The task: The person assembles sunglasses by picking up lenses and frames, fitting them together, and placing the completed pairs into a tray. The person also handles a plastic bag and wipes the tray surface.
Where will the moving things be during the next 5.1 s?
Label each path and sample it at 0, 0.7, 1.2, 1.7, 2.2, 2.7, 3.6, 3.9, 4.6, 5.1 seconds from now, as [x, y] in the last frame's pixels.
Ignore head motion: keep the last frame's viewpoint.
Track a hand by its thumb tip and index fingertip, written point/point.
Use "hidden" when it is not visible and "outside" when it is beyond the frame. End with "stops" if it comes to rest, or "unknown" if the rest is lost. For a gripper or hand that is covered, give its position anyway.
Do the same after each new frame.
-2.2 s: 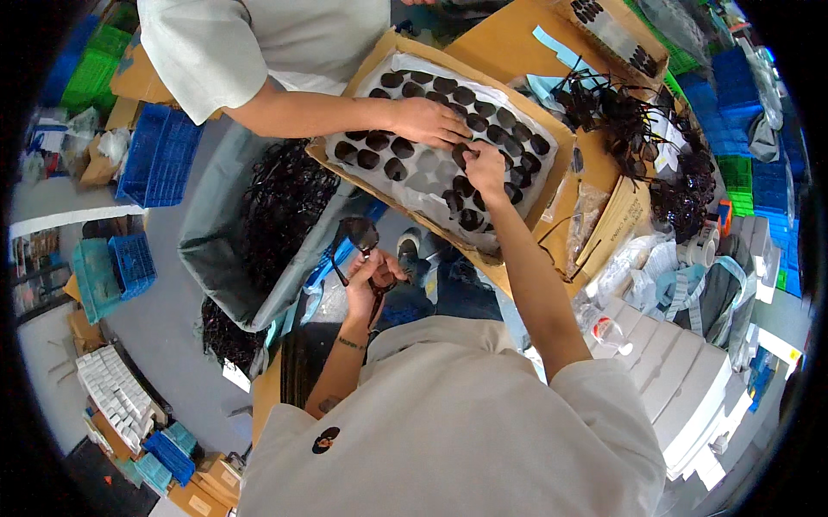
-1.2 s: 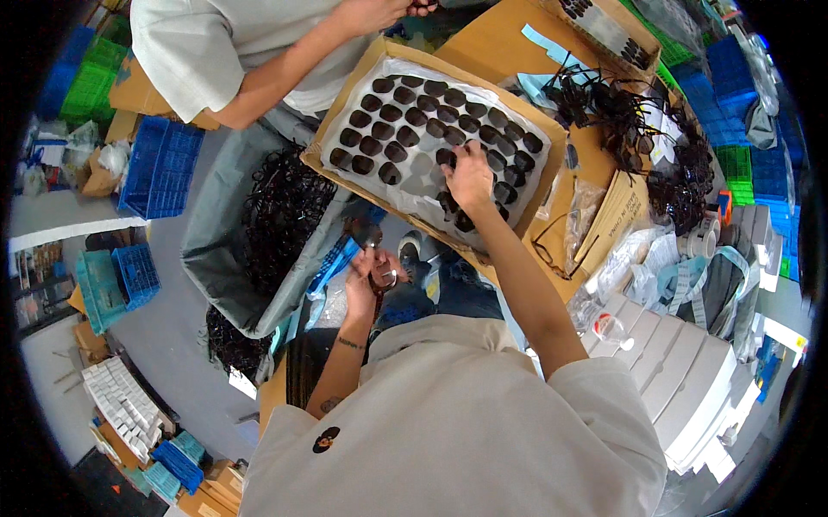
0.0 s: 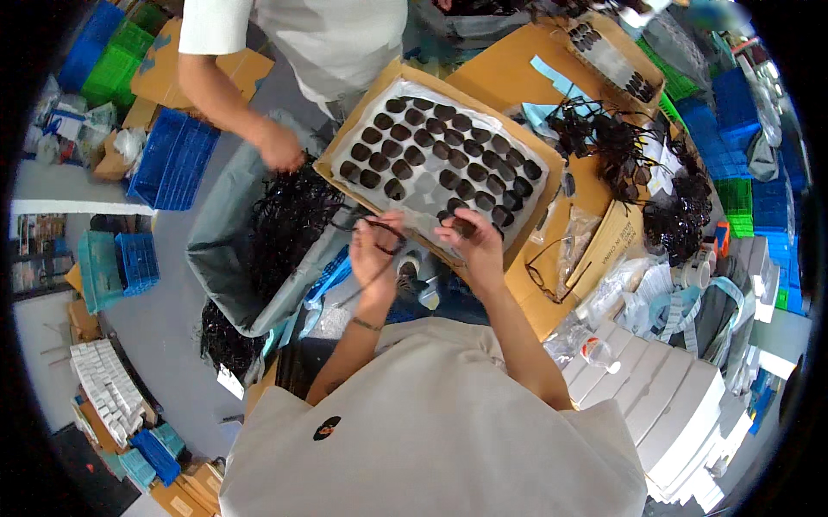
dark-framed sunglasses: [367, 226] [302, 264] [420, 227] [545, 279] [534, 296] stops
dark-framed sunglasses: hidden hidden hidden hidden [619, 219] [646, 267] [494, 256] [444, 239] [316, 275] [414, 264]
dark lens: [459, 227] [440, 166] [466, 190] [466, 190] [466, 190] [466, 190] hidden hidden hidden hidden
dark lens: hidden hidden hidden hidden hidden hidden hidden [430, 217] [303, 257] [356, 258]
left hand: [363, 222]/[383, 218] [298, 262]/[311, 261] [426, 227]/[429, 206] [519, 306]/[535, 267] [511, 307]/[537, 297] [554, 288]/[560, 271] [510, 283]/[515, 274] [446, 240]/[456, 243] [303, 274]/[323, 277] [407, 268]/[401, 264]
right hand: [448, 234]/[453, 214] [440, 166]/[450, 157] [438, 321]/[460, 301] [538, 274]/[543, 260] [603, 227]/[614, 224] [631, 277]/[648, 277] [494, 280]/[496, 265] [488, 272]/[486, 247] [446, 191]/[452, 187] [441, 270]/[429, 245]

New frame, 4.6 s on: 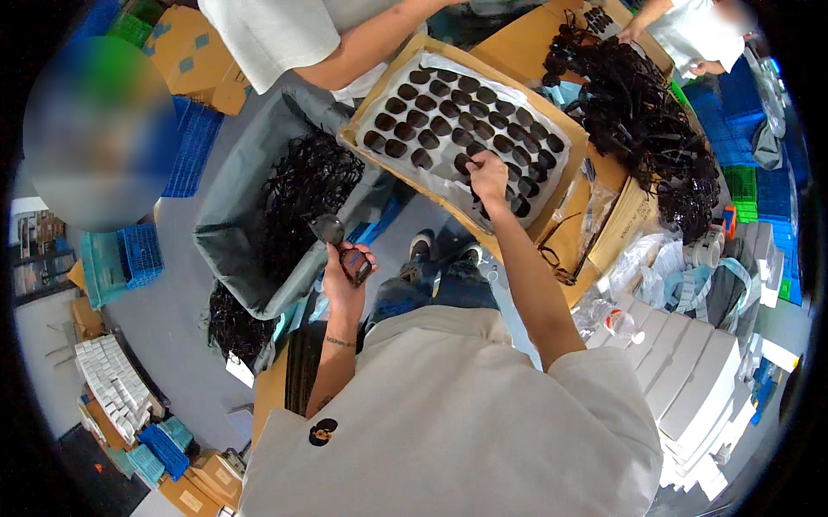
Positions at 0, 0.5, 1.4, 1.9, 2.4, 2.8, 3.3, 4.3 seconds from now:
dark-framed sunglasses: [342, 247] [455, 229] [503, 206] [374, 206] [326, 241] [348, 229] [594, 247] hidden
dark lens: [327, 229] [387, 226] [524, 224] [486, 197] [462, 150] hidden hidden hidden
left hand: [327, 246]/[349, 249] [448, 232]/[439, 230] [492, 206]/[494, 199] [356, 206]/[371, 203] [322, 241]/[331, 239] [344, 223]/[352, 213] [558, 292]/[575, 249] [540, 286]/[556, 257]
right hand: [470, 163]/[475, 159] [481, 235]/[470, 209] [517, 246]/[521, 211] [498, 179]/[483, 188] [457, 149]/[459, 147] [489, 148]/[490, 145] [573, 252]/[589, 237] [663, 133]/[660, 140]

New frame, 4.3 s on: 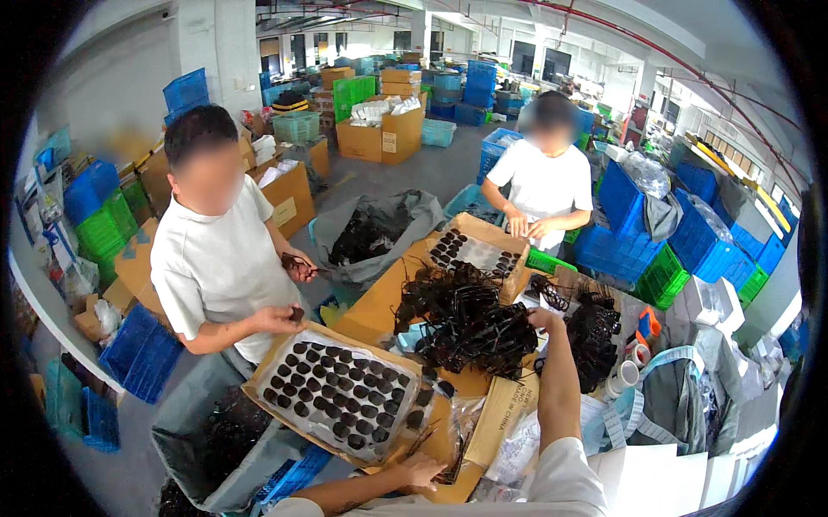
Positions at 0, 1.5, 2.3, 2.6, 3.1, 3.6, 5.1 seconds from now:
brown-tinted sunglasses: [537, 314] [386, 456] [473, 445] stops
thin white sheet: [557, 446] [557, 446] [557, 446] [566, 436] [574, 371] [479, 389] [449, 364]
left hand: [435, 491]/[448, 465] [382, 462]/[393, 452] [420, 496]/[426, 492] [430, 483]/[435, 480] [490, 426]/[493, 412] [475, 353]/[489, 361] [392, 409]/[399, 367]
right hand: [525, 315]/[527, 322] [380, 471]/[381, 460] [552, 397]/[569, 403] [555, 424]/[573, 424] [581, 375]/[584, 375] [541, 373]/[537, 373] [502, 394]/[501, 396]

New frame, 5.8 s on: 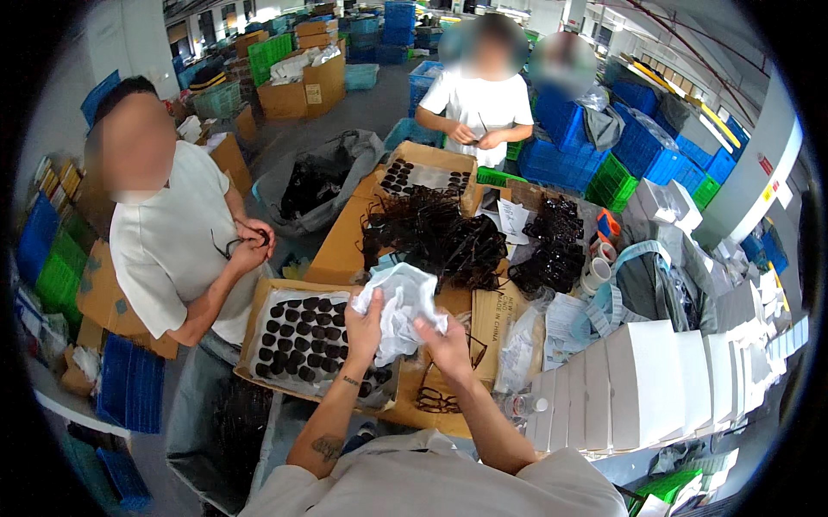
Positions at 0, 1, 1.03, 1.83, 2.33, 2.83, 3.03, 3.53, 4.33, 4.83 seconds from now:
thin white sheet: [400, 308] [395, 326] [398, 326] [390, 267] [383, 258] [387, 329] [380, 343] [365, 327] [367, 285] [334, 327]
left hand: [376, 294]/[377, 289] [308, 350]/[315, 344] [310, 350]/[319, 344] [365, 313]/[378, 317] [407, 252]/[403, 257] [378, 345]/[391, 341] [378, 374]/[383, 356] [337, 308]/[338, 303] [313, 295]/[310, 284] [275, 293]/[281, 289]
right hand: [420, 321]/[429, 302] [516, 307]/[507, 310] [524, 311]/[516, 313] [457, 292]/[482, 289] [411, 277]/[409, 260] [425, 283]/[433, 278] [391, 315]/[388, 309] [398, 315]/[403, 307] [429, 271]/[431, 269] [383, 290]/[385, 287]

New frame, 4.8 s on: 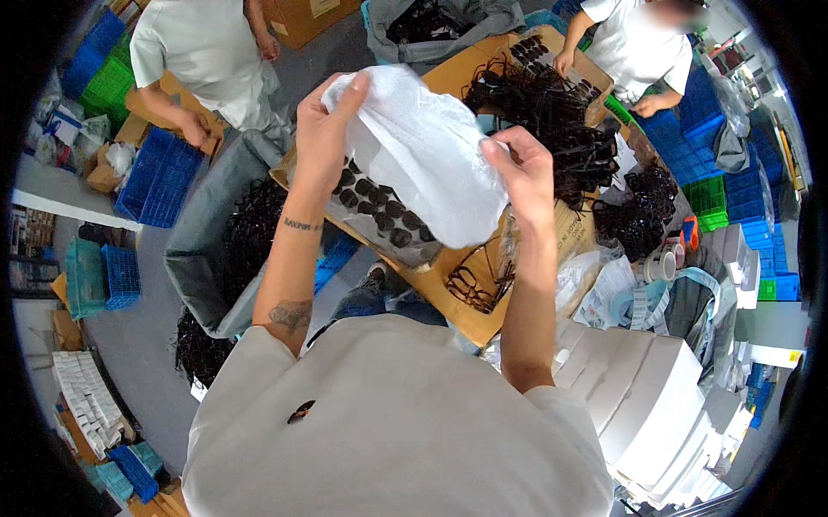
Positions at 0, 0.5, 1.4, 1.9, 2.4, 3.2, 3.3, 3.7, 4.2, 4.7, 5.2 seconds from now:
thin white sheet: [422, 153] [475, 121] [437, 143] [372, 133] [353, 183] [371, 173] [373, 175] [376, 174] [374, 169] [379, 168] [382, 174]
left hand: [365, 84]/[373, 85] [390, 148]/[395, 120] [380, 171]/[385, 155] [314, 172]/[319, 155] [300, 186]/[292, 148] [341, 216]/[336, 165] [339, 218]/[335, 165] [335, 209]/[335, 161] [329, 214]/[334, 161] stops
right hand: [493, 140]/[496, 140] [561, 133]/[546, 130] [520, 236]/[518, 230] [436, 119]/[442, 110] [359, 136]/[372, 137] [353, 152]/[357, 130] [358, 146]/[364, 124] [344, 141]/[350, 123] [387, 164]/[401, 143] [387, 234]/[410, 178] [418, 176]/[444, 161]

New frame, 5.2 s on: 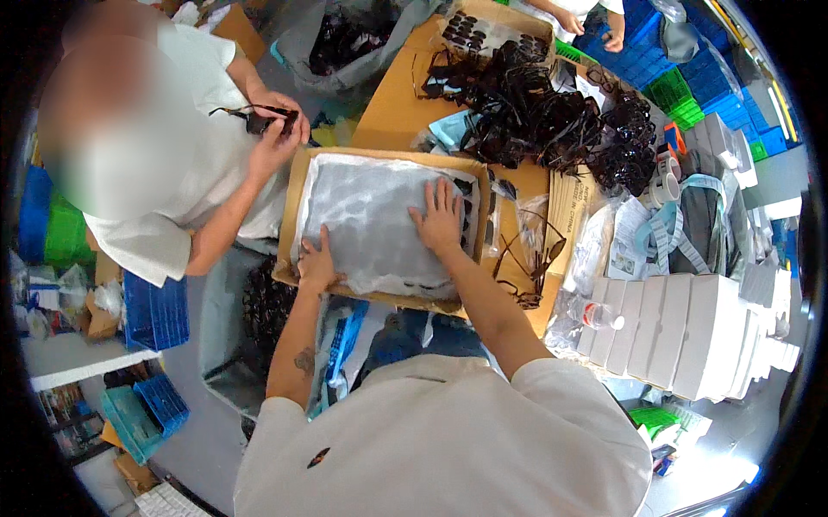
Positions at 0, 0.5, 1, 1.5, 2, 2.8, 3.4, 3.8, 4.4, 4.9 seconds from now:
brown-tinted sunglasses: [547, 261] [547, 261] [547, 261] [547, 261] [547, 261] [547, 261] [552, 254] [545, 246] [599, 247] [458, 324]
left hand: [342, 279]/[320, 224] [370, 265]/[353, 222] [433, 280]/[426, 231] [419, 275]/[424, 231] [416, 260]/[414, 218] [393, 267]/[382, 216] [525, 360]/[555, 332] [687, 507]/[703, 452] [494, 295]/[500, 275] [459, 320]/[465, 310]
right hand: [413, 208]/[432, 181] [449, 189]/[455, 176] [443, 182]/[450, 172] [439, 184]/[440, 178] [428, 228]/[430, 193] [428, 276]/[428, 274] [560, 258]/[563, 242] [551, 250]/[549, 242] [607, 273]/[594, 275] [470, 347]/[457, 332]

